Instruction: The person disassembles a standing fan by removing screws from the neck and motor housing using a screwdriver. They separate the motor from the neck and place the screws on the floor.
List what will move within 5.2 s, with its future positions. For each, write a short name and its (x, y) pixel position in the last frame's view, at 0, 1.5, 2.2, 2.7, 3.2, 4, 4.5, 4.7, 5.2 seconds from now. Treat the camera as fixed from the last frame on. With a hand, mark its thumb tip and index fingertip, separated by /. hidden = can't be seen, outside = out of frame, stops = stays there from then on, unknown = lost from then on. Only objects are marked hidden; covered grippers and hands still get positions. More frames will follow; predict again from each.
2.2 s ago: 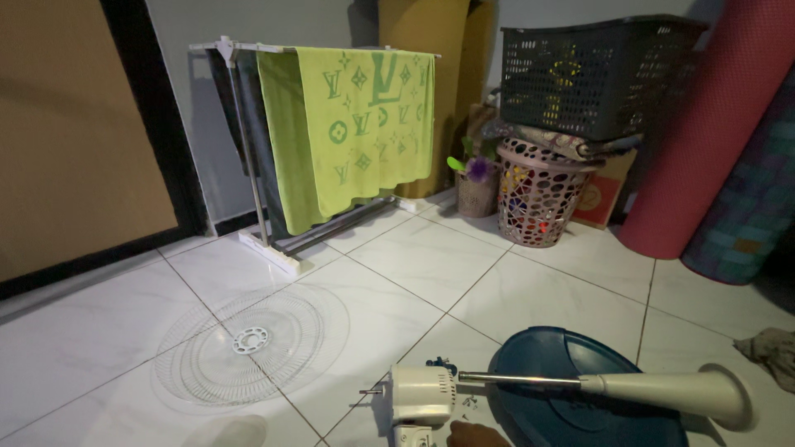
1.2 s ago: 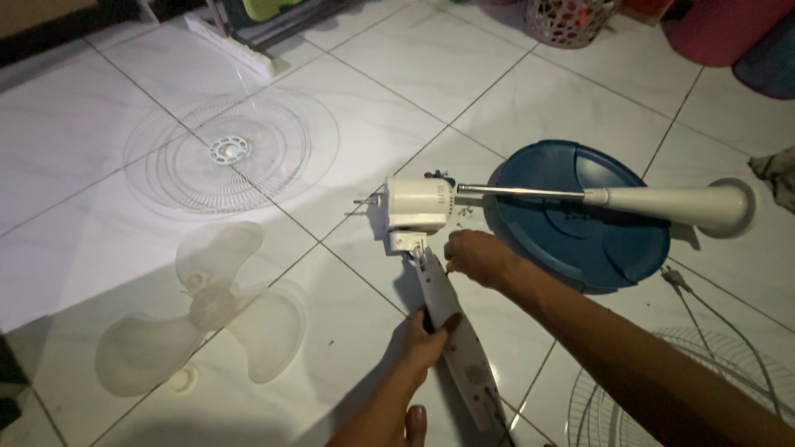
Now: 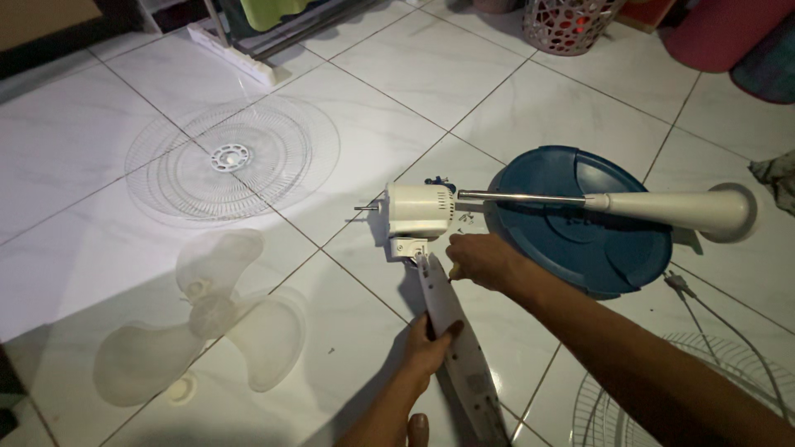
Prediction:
white fan neck with control buttons: (460, 346) (458, 326) (450, 326) (454, 321) (452, 325) (460, 297) stops
white fan motor housing: (419, 210) (419, 210) (420, 197) (418, 197) (415, 197) (407, 184) stops
yellow-handled screwdriver: (455, 272) (454, 203) (449, 214) (449, 212) (450, 216) (462, 199) (495, 217) (485, 236) (480, 243)
left hand: (460, 325)/(445, 315) (461, 304)/(433, 285) (455, 302)/(440, 291) (457, 292)/(437, 283) (455, 293)/(441, 284) (463, 261)/(444, 254) (464, 259)/(442, 251) (465, 259)/(447, 253) (463, 258)/(439, 248)
right hand: (453, 279)/(462, 266) (460, 261)/(459, 256) (449, 272)/(462, 272) (453, 268)/(454, 252) (455, 259)/(466, 259) (456, 233)/(475, 229) (496, 242)/(506, 255) (491, 272)/(499, 277) (477, 242)/(474, 238)

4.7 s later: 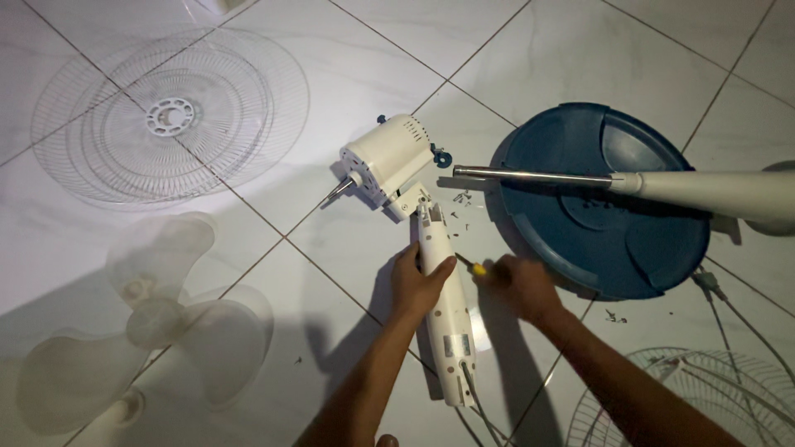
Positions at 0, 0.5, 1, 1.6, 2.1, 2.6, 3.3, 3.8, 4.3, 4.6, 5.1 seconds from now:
yellow-handled screwdriver: (481, 271) (473, 280) (473, 280) (473, 280) (473, 280) (466, 273) (439, 210) (439, 210) (435, 212) (429, 223) (441, 224)
left hand: (454, 261)/(433, 248) (452, 260)/(424, 241) (454, 262)/(427, 241) (454, 264)/(418, 239) (452, 268)/(421, 239) stops
right hand: (485, 273)/(494, 277) (471, 228)/(468, 222) (444, 232)/(441, 229) (439, 250)/(425, 237) (437, 251)/(429, 239) (465, 273)/(479, 271) (433, 215)/(445, 222) (433, 216)/(448, 225) (430, 226)/(447, 226) (430, 223)/(449, 210) (446, 227)/(467, 221)

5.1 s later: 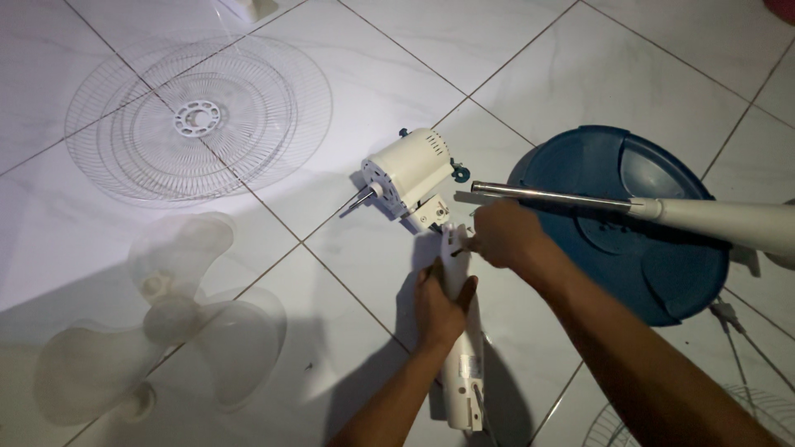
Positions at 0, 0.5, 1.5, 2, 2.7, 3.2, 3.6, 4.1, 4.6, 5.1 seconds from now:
yellow-handled screwdriver: (470, 245) (479, 240) (492, 245) (487, 251) (490, 245) (485, 250) (513, 241) (508, 244) (494, 249) (489, 250)
right hand: (465, 246)/(486, 241) (474, 244)/(476, 237) (483, 254)/(487, 250) (474, 249)/(491, 257) (476, 237)/(493, 244) (475, 235)/(500, 262) (508, 247)/(504, 243) (502, 257)/(494, 246) (481, 253)/(502, 253) (486, 253)/(494, 247)

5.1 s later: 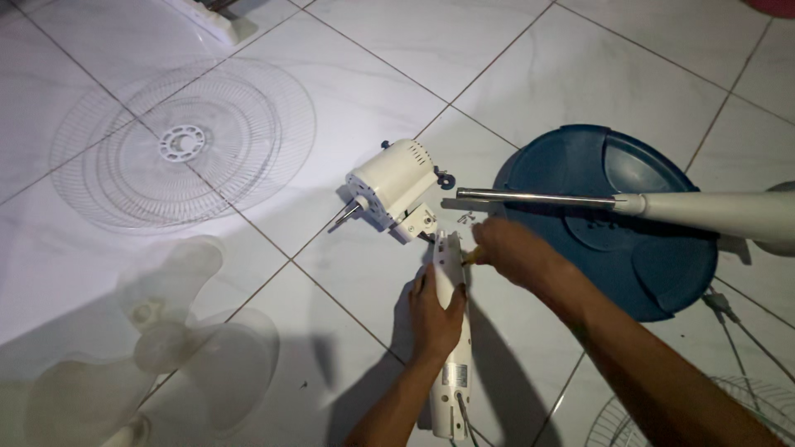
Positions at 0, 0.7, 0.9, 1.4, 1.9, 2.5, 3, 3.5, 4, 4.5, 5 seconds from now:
right hand: (472, 260)/(480, 253) (467, 261)/(486, 255) (468, 246)/(487, 252) (471, 263)/(488, 255) (470, 264)/(494, 256) (467, 257)/(472, 255) (466, 259)/(462, 253) (467, 263)/(487, 269) (475, 261)/(494, 269) (477, 261)/(492, 274) (483, 260)/(486, 269)

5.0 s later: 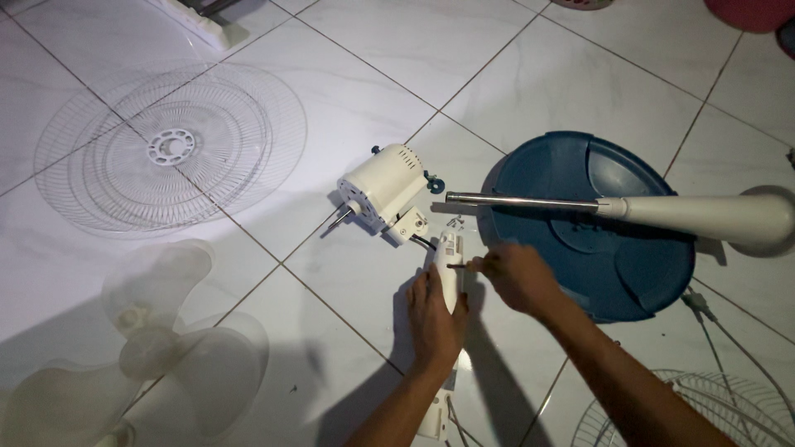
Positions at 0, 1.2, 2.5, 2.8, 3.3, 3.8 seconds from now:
white fan neck with control buttons: (443, 335) (443, 334) (433, 335) (431, 334) (429, 334) (459, 344)
yellow-handled screwdriver: (475, 266) (474, 265) (479, 270) (480, 275) (494, 286) hidden
left hand: (461, 300)/(431, 266) (462, 299)/(432, 266) (459, 300)/(436, 263) (460, 302)/(437, 264) (456, 297)/(430, 259) (350, 338)/(337, 325)
right hand: (475, 265)/(478, 273) (471, 269)/(478, 267) (476, 279)/(482, 275) (480, 268)/(489, 290) (495, 286)/(493, 284) (479, 302)/(490, 309)

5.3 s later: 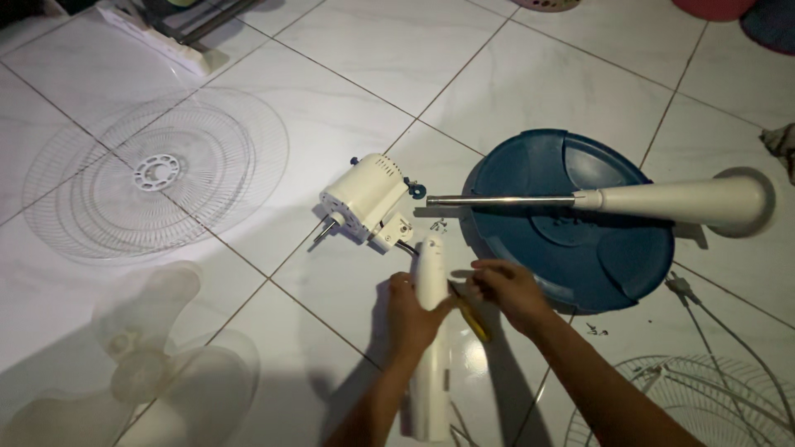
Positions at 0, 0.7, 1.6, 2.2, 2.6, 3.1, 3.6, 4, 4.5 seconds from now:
yellow-handled screwdriver: (471, 317) (471, 317) (471, 317) (471, 317) (461, 304) (470, 325) stops
left hand: (454, 301)/(415, 278) (440, 288)/(422, 276) (430, 284)/(423, 279) stops
right hand: (485, 272)/(477, 270) (449, 259)/(444, 254) (434, 268)/(430, 264) (419, 275)/(421, 273) (458, 310)/(467, 304) (421, 274)/(420, 266) (430, 262)/(426, 260) (421, 269)/(417, 268) (460, 312)/(470, 304)

